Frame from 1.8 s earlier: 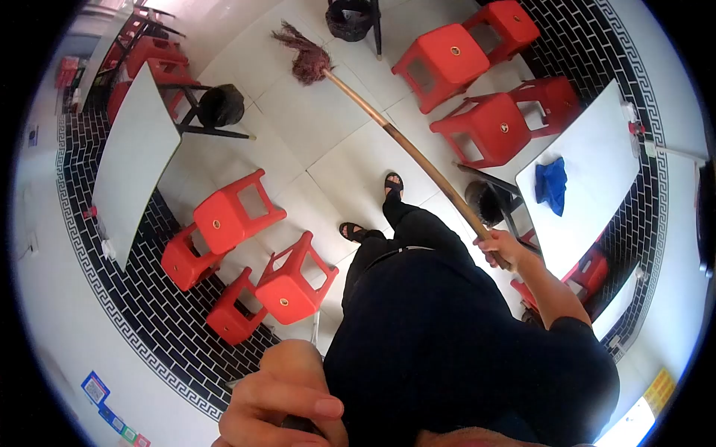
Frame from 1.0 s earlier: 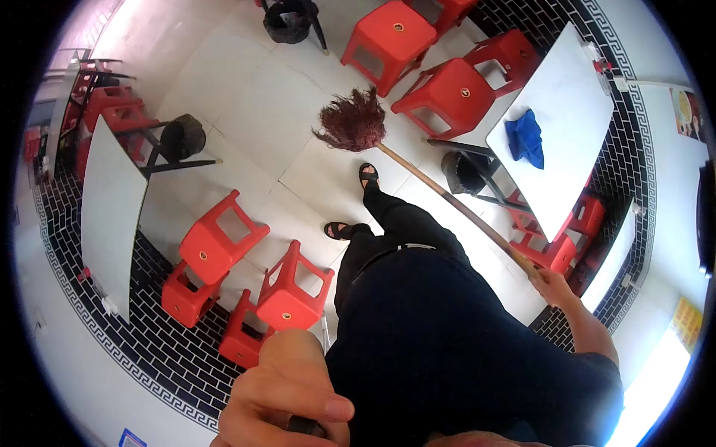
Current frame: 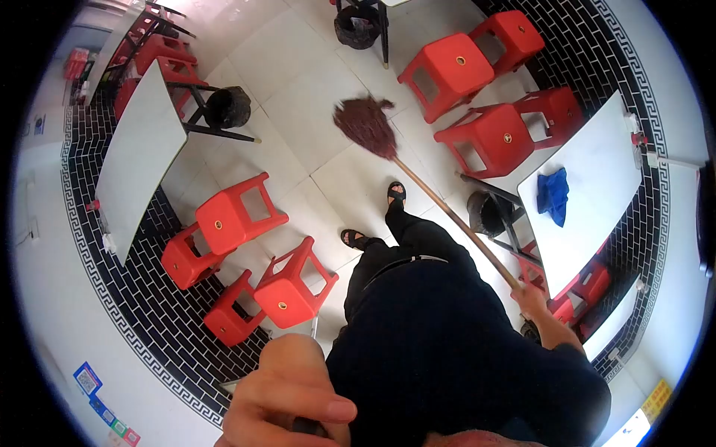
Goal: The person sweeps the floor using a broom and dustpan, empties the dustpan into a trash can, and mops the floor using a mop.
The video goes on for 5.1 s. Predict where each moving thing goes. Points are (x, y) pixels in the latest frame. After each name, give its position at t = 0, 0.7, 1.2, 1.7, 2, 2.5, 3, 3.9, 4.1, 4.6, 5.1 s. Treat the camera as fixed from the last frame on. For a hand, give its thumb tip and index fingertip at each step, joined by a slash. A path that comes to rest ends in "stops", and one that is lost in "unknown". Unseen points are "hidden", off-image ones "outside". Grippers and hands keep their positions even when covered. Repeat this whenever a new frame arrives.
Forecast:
wooden-handled mop with dark red strings: (416, 181) (324, 114) (274, 102) (262, 74) (207, 24) (207, 19) (253, 33) (256, 10) (280, 34) outside outside
left hand: outside (248, 409)/(215, 394) unknown
right hand: (515, 292)/(521, 295) (406, 165)/(416, 165) (357, 151)/(363, 149) (329, 117)/(342, 120) (232, 34)/(241, 35) (243, 25)/(249, 24) (298, 87)/(318, 97) (283, 41)/(296, 50) (299, 114)/(309, 121) (282, 12)/(296, 19) outside

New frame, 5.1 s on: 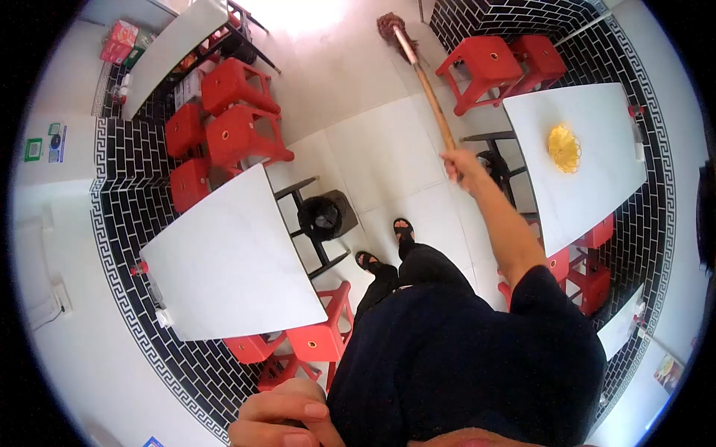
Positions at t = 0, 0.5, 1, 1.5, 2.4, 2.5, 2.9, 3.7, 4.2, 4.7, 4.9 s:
wooden-handled mop with dark red strings: (418, 69) (445, 170) (428, 135) (343, 38) (284, 36) (268, 22) (263, 17) outside (319, 50) outside outside
left hand: outside outside (145, 282)/(53, 201) (64, 128)/(63, 97) (71, 75)/(68, 60) unknown
right hand: (441, 154)/(449, 162) (480, 289)/(479, 292) (480, 242)/(486, 229) (397, 90)/(399, 85) (324, 65)/(331, 64) (293, 40)/(300, 40) (285, 45)/(287, 46) (278, 10)/(279, 10) (387, 98)/(392, 100) (301, 8)/(302, 12) outside/(295, 2)

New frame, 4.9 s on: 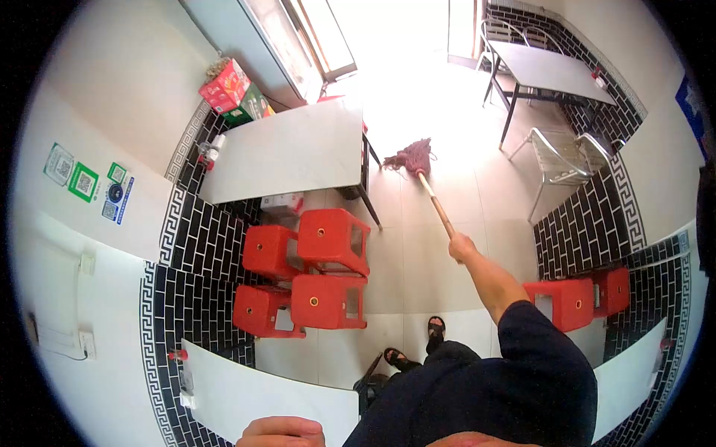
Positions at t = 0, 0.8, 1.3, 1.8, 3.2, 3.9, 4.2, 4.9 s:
wooden-handled mop with dark red strings: (430, 192) (455, 312) (431, 239) (405, 225) (397, 316) (425, 327) (471, 232) (505, 257)
left hand: outside outside outside outside/(269, 427) outside (265, 440)/(255, 408) (450, 271)/(443, 217) (520, 95)/(529, 94)
right hand: (453, 242)/(455, 244) (508, 413)/(511, 416) (473, 300)/(479, 298) (435, 273)/(441, 270) (427, 341)/(424, 332) (460, 358)/(454, 342) (487, 255)/(486, 247) (532, 314)/(534, 302)

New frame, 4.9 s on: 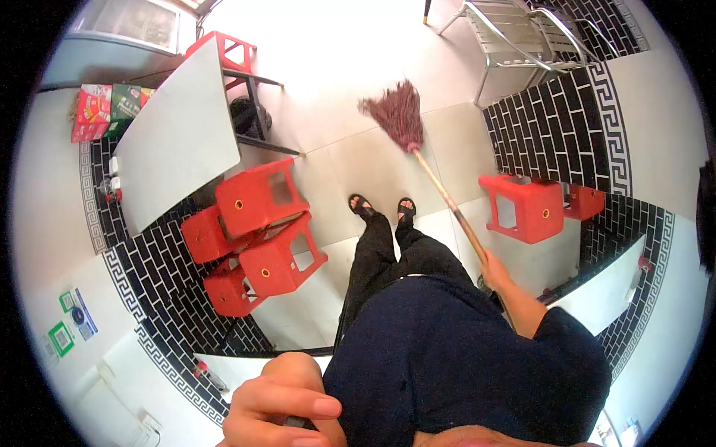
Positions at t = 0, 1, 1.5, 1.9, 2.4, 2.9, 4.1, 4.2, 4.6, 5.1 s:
wooden-handled mop with dark red strings: (444, 194) (335, 39) (322, 38) (276, 27) outside outside outside outside outside outside
right hand: (483, 267)/(485, 250) (351, 58)/(354, 63) (361, 50)/(356, 48) (300, 33)/(303, 32) (331, 1)/(335, 2) outside outside outside outside outside

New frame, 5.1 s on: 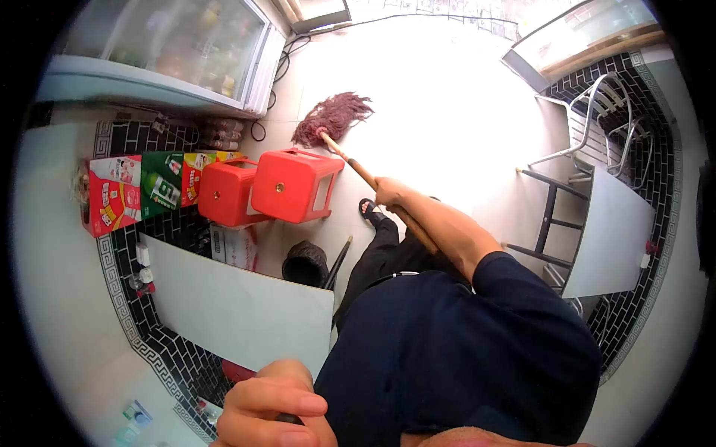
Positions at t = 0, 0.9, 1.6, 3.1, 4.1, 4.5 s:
wooden-handled mop with dark red strings: (354, 163) (523, 169) (464, 118) (320, 61) (507, 111) (548, 122)
right hand: (378, 200)/(379, 191) (523, 206)/(524, 202) (479, 164)/(479, 156) (343, 102)/(345, 90) (501, 179)/(509, 165) (527, 158)/(531, 154)

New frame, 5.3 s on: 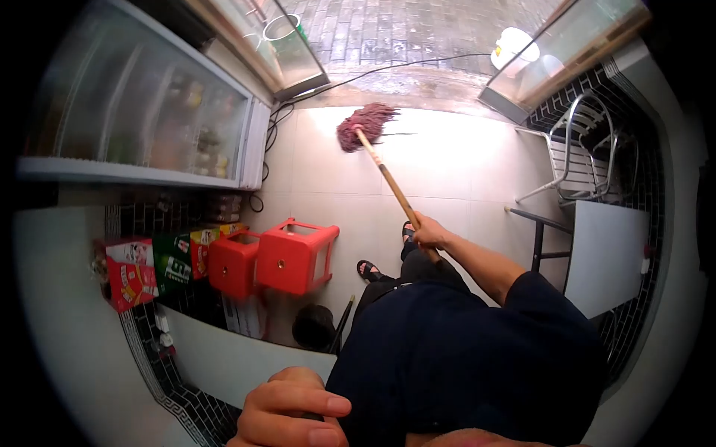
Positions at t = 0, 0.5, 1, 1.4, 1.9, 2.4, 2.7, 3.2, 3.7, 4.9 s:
wooden-handled mop with dark red strings: (381, 167) (321, 171) (364, 233) (344, 212) (295, 159) (315, 225) (329, 225) (326, 133) (385, 216) (412, 225)
right hand: (416, 235)/(411, 214) (396, 256)/(389, 223) (434, 305)/(424, 281) (405, 256)/(397, 250) (320, 198)/(324, 196) (373, 270)/(374, 265) (383, 267)/(383, 253) (356, 187)/(355, 181) (443, 282)/(441, 265) (456, 293)/(455, 277)

